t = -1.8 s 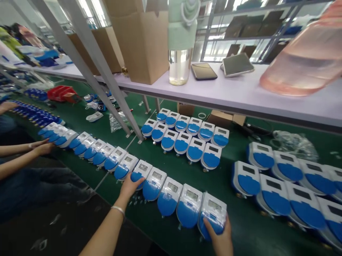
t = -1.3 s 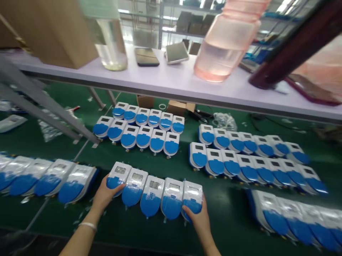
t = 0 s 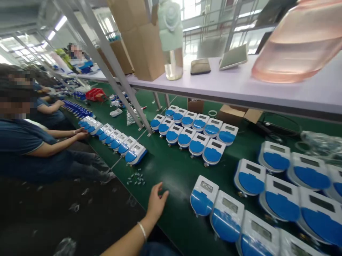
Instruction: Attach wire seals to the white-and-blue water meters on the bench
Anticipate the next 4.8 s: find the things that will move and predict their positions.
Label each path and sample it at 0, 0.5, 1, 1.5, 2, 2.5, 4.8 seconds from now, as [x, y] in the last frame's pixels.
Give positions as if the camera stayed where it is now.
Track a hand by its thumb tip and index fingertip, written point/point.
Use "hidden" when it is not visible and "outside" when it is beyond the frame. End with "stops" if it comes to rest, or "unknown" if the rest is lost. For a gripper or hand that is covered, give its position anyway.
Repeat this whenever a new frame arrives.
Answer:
white-and-blue water meter: [136, 154] [136, 154] [136, 154] [135, 150] [142, 148] [160, 156] hidden
white-and-blue water meter: [126, 146] [126, 146] [126, 146] [128, 144] [133, 144] [150, 154] hidden
white-and-blue water meter: [119, 142] [119, 142] [119, 142] [121, 139] [128, 135] [142, 145] hidden
left hand: [166, 192]/[161, 183] [131, 168]/[131, 169] [119, 161]/[116, 161] [120, 142]/[119, 143] unknown

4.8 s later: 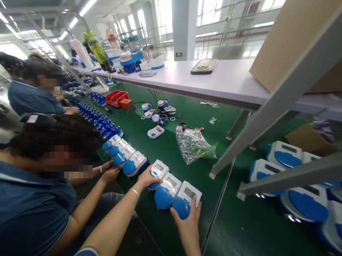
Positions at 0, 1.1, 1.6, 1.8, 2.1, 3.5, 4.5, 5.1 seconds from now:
white-and-blue water meter: [185, 200] outside outside stops
white-and-blue water meter: [167, 191] outside [242, 229] stops
white-and-blue water meter: [157, 174] [241, 226] [214, 207] stops
white-and-blue water meter: [135, 164] [135, 164] [136, 164] [136, 162] [143, 167] [234, 224] hidden hidden
green wire seal with blue tag: hidden hidden hidden hidden hidden outside outside [204, 236]
left hand: [161, 181]/[156, 166] [264, 253]/[232, 210] [148, 165]/[142, 156] [141, 168]/[134, 156] [149, 170]/[141, 159] outside outside [207, 230]/[205, 229]
right hand: [175, 206]/[197, 197] outside unknown

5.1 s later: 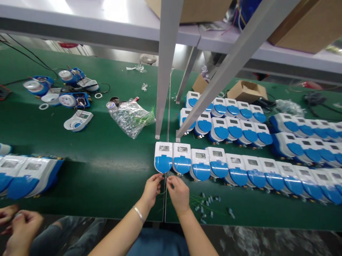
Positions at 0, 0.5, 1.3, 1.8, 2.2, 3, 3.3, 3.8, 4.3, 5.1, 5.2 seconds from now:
green wire seal with blue tag: [162, 181] [162, 182] [161, 186] [159, 183] [157, 187] [157, 188] [159, 186] [159, 189] [160, 187] stops
left hand: [163, 176]/[163, 176] [163, 177]/[163, 175] [162, 186]/[159, 190] [157, 184]/[160, 179] [159, 190]/[157, 181] [161, 191]/[159, 182] [161, 189]/[159, 183] [157, 186]/[157, 190] [158, 185]/[157, 188] [163, 185]/[161, 186] [162, 183]/[160, 185]
right hand: [170, 181]/[167, 183] [169, 179]/[166, 181] [161, 176]/[160, 177] [170, 191]/[169, 188] [169, 180]/[169, 180] [166, 182]/[166, 182] [161, 185]/[161, 185] [161, 188]/[161, 188] [163, 186]/[162, 187] [164, 187]/[163, 194] [164, 186]/[163, 191]

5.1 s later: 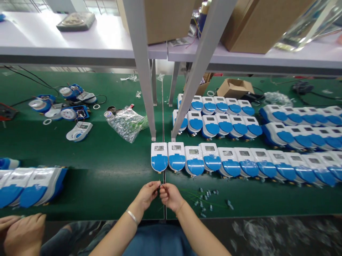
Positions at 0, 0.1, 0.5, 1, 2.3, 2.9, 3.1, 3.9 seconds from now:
green wire seal with blue tag: [160, 186] [160, 186] [160, 186] [160, 181] [160, 176] [160, 175] [160, 176] hidden
left hand: [160, 183]/[159, 184] [159, 182]/[158, 184] [159, 181]/[158, 184] [159, 178]/[158, 182] [160, 175]/[159, 179] [161, 173]/[160, 176] [156, 173]/[155, 173] [162, 156]/[153, 146]
right hand: [161, 185]/[160, 191] [161, 183]/[160, 189] [161, 183]/[161, 189] [162, 181]/[160, 185] [158, 175]/[157, 179] [160, 175]/[161, 177] [164, 176]/[162, 180] [179, 168]/[180, 156]

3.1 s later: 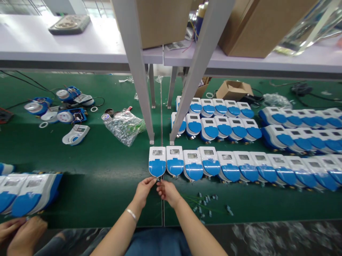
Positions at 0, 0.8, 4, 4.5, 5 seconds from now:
left hand: [154, 178]/[153, 177] [160, 161]/[151, 150] unknown
right hand: [162, 181]/[161, 185] [178, 172]/[179, 161] outside outside outside

